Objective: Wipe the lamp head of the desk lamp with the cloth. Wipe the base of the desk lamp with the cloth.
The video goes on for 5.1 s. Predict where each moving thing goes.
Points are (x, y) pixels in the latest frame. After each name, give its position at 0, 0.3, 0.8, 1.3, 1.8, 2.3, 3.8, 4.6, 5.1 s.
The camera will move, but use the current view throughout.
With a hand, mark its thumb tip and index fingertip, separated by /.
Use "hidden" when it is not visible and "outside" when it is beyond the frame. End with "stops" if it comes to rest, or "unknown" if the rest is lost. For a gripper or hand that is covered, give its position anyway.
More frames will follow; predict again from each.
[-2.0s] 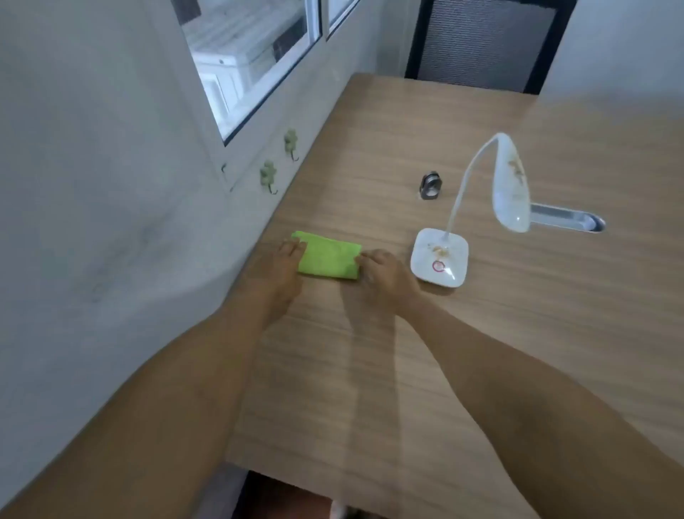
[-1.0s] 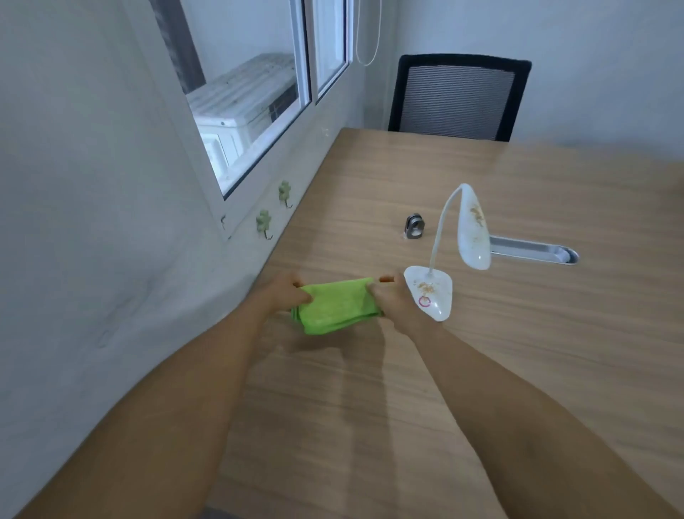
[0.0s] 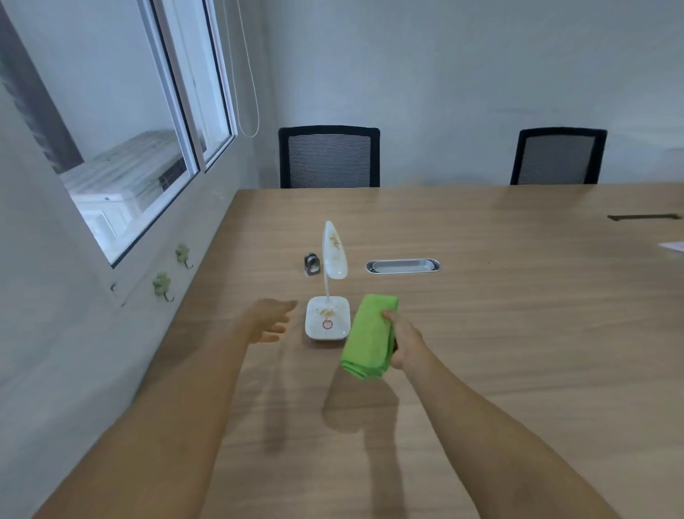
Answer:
green cloth: (370, 336) (394, 273) (344, 213) (336, 261) (345, 240) (335, 293) (339, 274) (353, 299) (342, 315)
left hand: (299, 301)/(292, 311) (311, 213)/(305, 213) (330, 225)/(337, 219) (332, 227)/(338, 218) (331, 227)/(338, 218) (333, 226)/(339, 219) (332, 224)/(341, 217) (317, 327)/(312, 289) (318, 331)/(312, 303)
right hand: (374, 314)/(373, 319) (403, 248)/(402, 253) (374, 221)/(349, 201) (376, 264)/(341, 258) (388, 251)/(353, 230) (384, 306)/(340, 288) (385, 286)/(346, 268) (376, 310)/(358, 290) (360, 324)/(342, 317)

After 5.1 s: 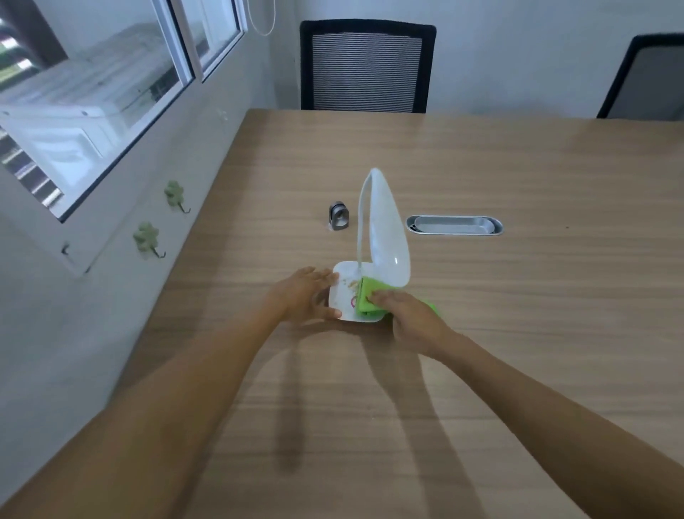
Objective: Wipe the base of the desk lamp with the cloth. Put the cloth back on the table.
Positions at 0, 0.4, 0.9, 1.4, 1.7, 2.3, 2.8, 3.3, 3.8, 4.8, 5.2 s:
green cloth: (374, 296) (372, 300) (369, 304) (378, 323) (381, 284) (392, 294) (392, 319) (400, 317) (337, 307) (335, 267) (324, 283)
left hand: (342, 314)/(334, 272) (342, 312)/(335, 265) (342, 312)/(334, 267) (339, 314)/(333, 268) (341, 314)/(337, 268) (341, 312)/(337, 266) (338, 316)/(334, 268) (336, 317)/(328, 306) (327, 316)/(331, 309) (323, 295)/(339, 272) (284, 304)/(311, 281)

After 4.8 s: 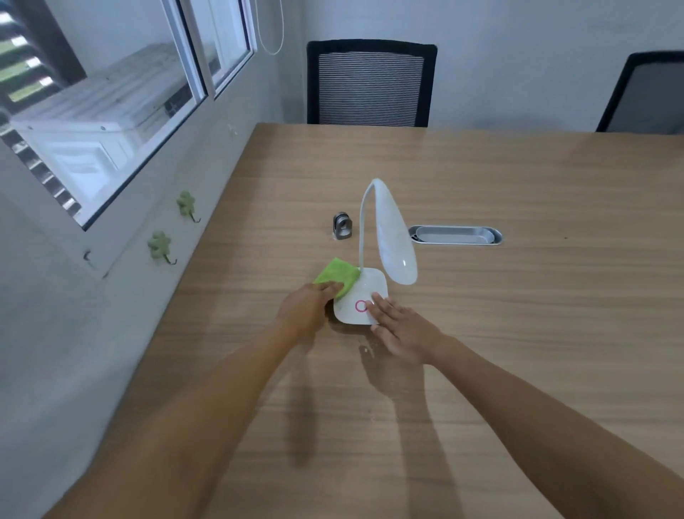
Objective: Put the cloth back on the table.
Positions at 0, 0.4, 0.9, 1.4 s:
green cloth: (338, 276) (327, 292) (333, 303) (291, 307)
left hand: (326, 303)/(342, 281) (289, 312)/(315, 290) (318, 331)/(332, 317) (261, 322)/(271, 312)

